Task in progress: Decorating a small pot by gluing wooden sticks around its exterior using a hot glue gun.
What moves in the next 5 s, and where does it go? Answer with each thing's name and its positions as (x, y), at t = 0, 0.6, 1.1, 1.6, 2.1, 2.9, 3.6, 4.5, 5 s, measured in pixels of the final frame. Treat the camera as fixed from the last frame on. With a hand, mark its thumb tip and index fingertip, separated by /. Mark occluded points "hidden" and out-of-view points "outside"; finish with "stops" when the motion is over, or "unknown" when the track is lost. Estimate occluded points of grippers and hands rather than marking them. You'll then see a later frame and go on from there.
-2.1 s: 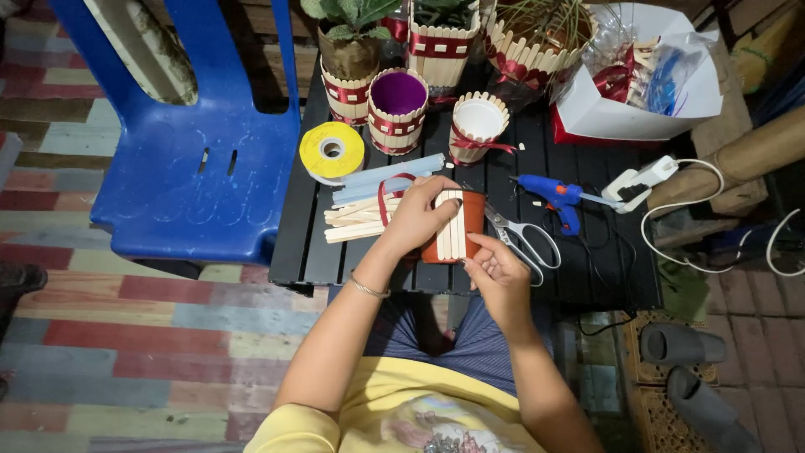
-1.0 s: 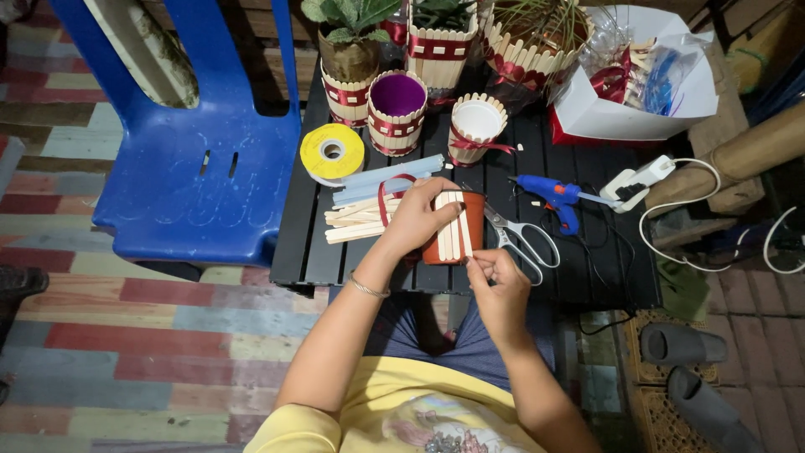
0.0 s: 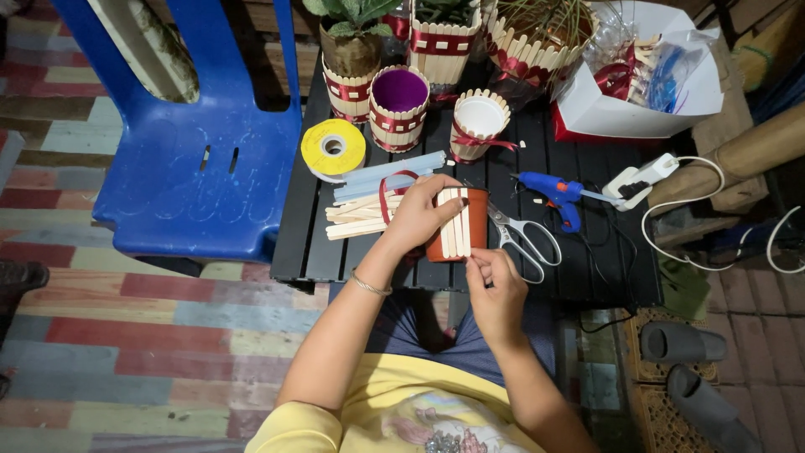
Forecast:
small orange plastic pot with glued sticks: (458, 225) (458, 225) (459, 227) (460, 173) (457, 181) stops
wooden craft stick: (465, 225) (466, 226) (469, 229) (492, 226) (481, 243) (474, 260) (470, 274) (476, 273) (477, 273)
white-handled scissors: (514, 233) (514, 233) (514, 233) (514, 233) (514, 233) (528, 262) (500, 314) stops
left hand: (462, 204)/(462, 188) (463, 204)/(464, 188) (451, 197)/(463, 189) (466, 198)/(473, 187) (487, 236)/(491, 227) (471, 259)/(482, 261) (476, 271)/(478, 281) (478, 272)/(483, 282) (473, 275)/(483, 280)
right hand: (470, 261)/(472, 253) (471, 261)/(475, 244) (484, 260)/(484, 253) (493, 260)/(490, 255) (480, 273)/(477, 268) (530, 290)/(545, 276) (485, 334)/(481, 339) (479, 321)/(474, 328) (474, 323)/(478, 331)

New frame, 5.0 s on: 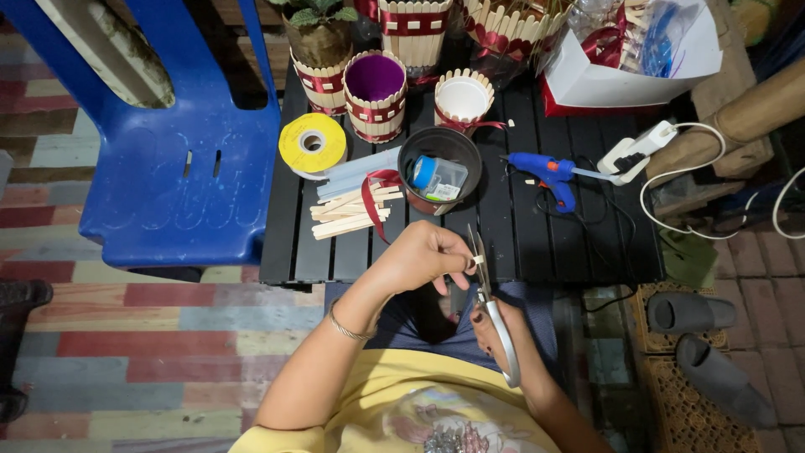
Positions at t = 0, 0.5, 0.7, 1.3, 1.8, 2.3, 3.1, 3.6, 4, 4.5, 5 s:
small orange plastic pot with glued sticks: (439, 169) (439, 169) (439, 169) (439, 169) (439, 169) (439, 169) (445, 187) (440, 212) stops
wooden craft stick: (465, 266) (465, 265) (465, 265) (459, 271) (457, 254) (476, 282) (492, 243) (454, 206) stops
white-handled scissors: (489, 302) (488, 302) (487, 302) (484, 300) (523, 256) (521, 230) stops
left hand: (460, 268)/(472, 272) (460, 267)/(472, 270) (461, 268)/(472, 270) (464, 268)/(470, 277) (459, 244)/(469, 248) (483, 255)/(505, 246) (446, 192)/(447, 185) (432, 184)/(443, 172) (447, 190)/(444, 181) stops
right hand: (471, 312)/(475, 321) (469, 312)/(477, 323) (469, 312)/(478, 325) (464, 312)/(478, 329) (521, 280)/(535, 277) (524, 250)/(535, 238) (491, 262)/(492, 256) (462, 237)/(465, 229) stops

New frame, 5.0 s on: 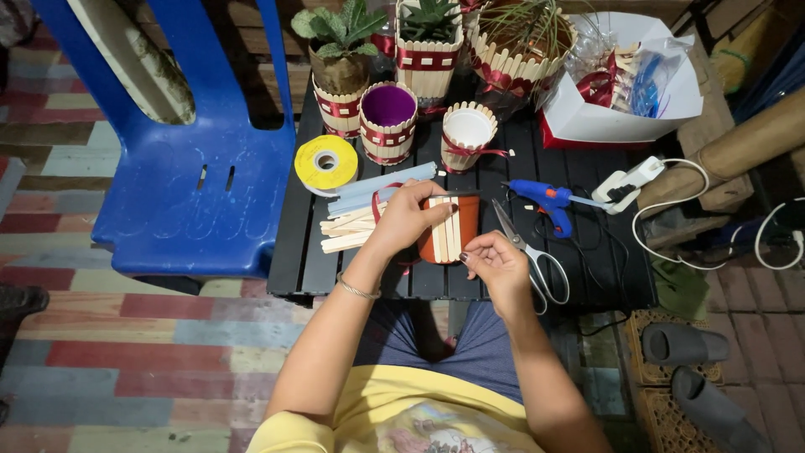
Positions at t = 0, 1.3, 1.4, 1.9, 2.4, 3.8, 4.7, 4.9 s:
right hand: (462, 254)/(467, 245) (454, 261)/(462, 229) (454, 261)/(461, 228) (456, 261)/(462, 228) (467, 259)/(470, 228) (470, 263)/(473, 255) (476, 254)/(468, 246) (474, 257)/(475, 243)

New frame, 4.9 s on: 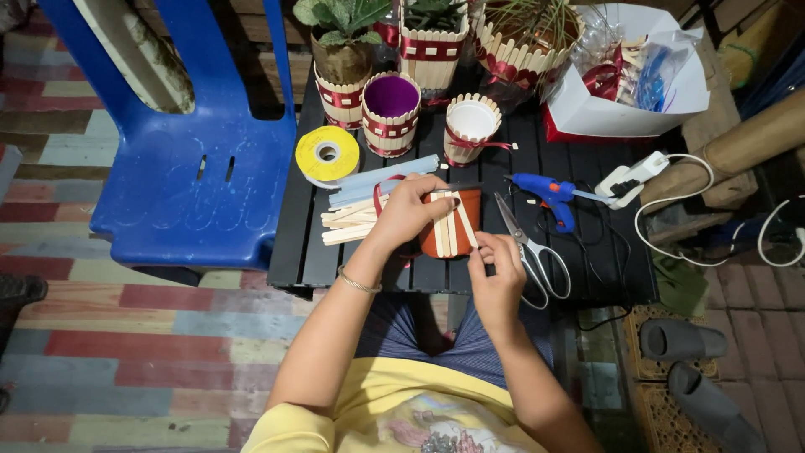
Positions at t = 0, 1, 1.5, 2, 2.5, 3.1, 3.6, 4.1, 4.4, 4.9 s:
left hand: (454, 206)/(451, 200) (456, 211)/(453, 206) (455, 209)/(453, 204) (456, 207)/(456, 201) (456, 207)/(456, 199) (457, 207)/(456, 197) (458, 206)/(457, 196) (459, 208)/(457, 198) (458, 209)/(456, 198) (450, 193)/(454, 180)
right hand: (477, 250)/(478, 236) (469, 252)/(469, 243) (466, 256)/(470, 238) (464, 256)/(466, 234) (473, 250)/(468, 234) (461, 257)/(464, 241) (461, 257)/(461, 246) (463, 259)/(459, 248) (466, 256)/(473, 240) (474, 250)/(476, 244)

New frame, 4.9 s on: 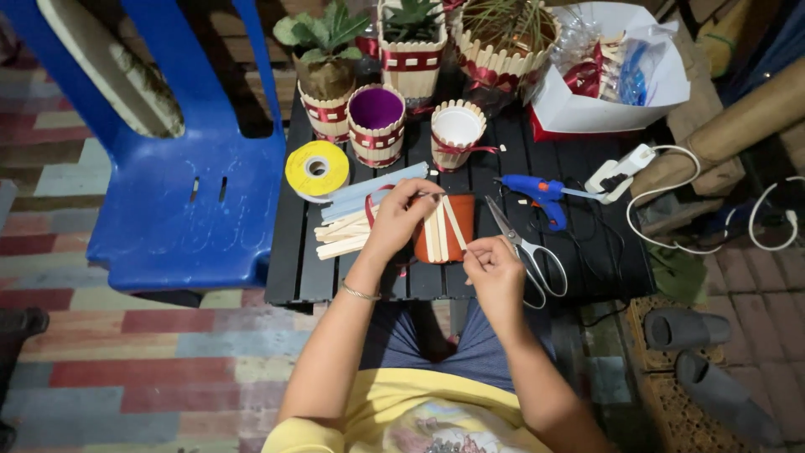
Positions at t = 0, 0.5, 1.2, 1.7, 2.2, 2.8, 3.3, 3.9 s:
small orange plastic pot with glued sticks: (444, 228) (425, 222) (415, 227) (421, 227) (423, 228) stops
wooden craft stick: (454, 223) (472, 221) (454, 261) stops
blue hot glue gun: (541, 191) (541, 191) (541, 191) (541, 191) (539, 191) (563, 207) (484, 222) (482, 219)
left hand: (438, 200)/(441, 187) (397, 193)/(400, 194) (401, 200)/(404, 192) (406, 200)/(408, 193) (408, 198)/(412, 194) (406, 203)/(409, 205) stops
right hand: (467, 255)/(468, 249) (474, 255)/(475, 251) (474, 281)/(473, 273) (472, 279)/(471, 275) (529, 221)/(560, 201) (540, 242)/(538, 222) (482, 239)/(484, 257) (479, 236)/(489, 267)

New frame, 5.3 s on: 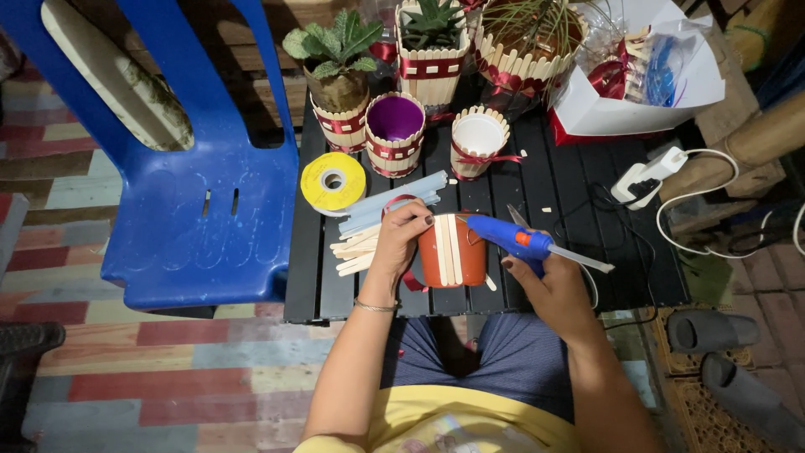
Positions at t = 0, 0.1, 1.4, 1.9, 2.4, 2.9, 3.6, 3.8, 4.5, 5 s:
blue hot glue gun: (514, 240) (514, 240) (502, 251) (501, 251) (503, 251) (504, 255) (505, 258) (505, 258) (506, 265) (504, 265)
right hand: (509, 259)/(515, 261) (508, 256)/(515, 260) (490, 268)/(508, 244) (490, 269)/(509, 242) (491, 269)/(508, 242) (492, 271)/(508, 246) (497, 277)/(511, 250) (496, 277)/(511, 251) (495, 285)/(510, 257) (497, 287)/(511, 260)

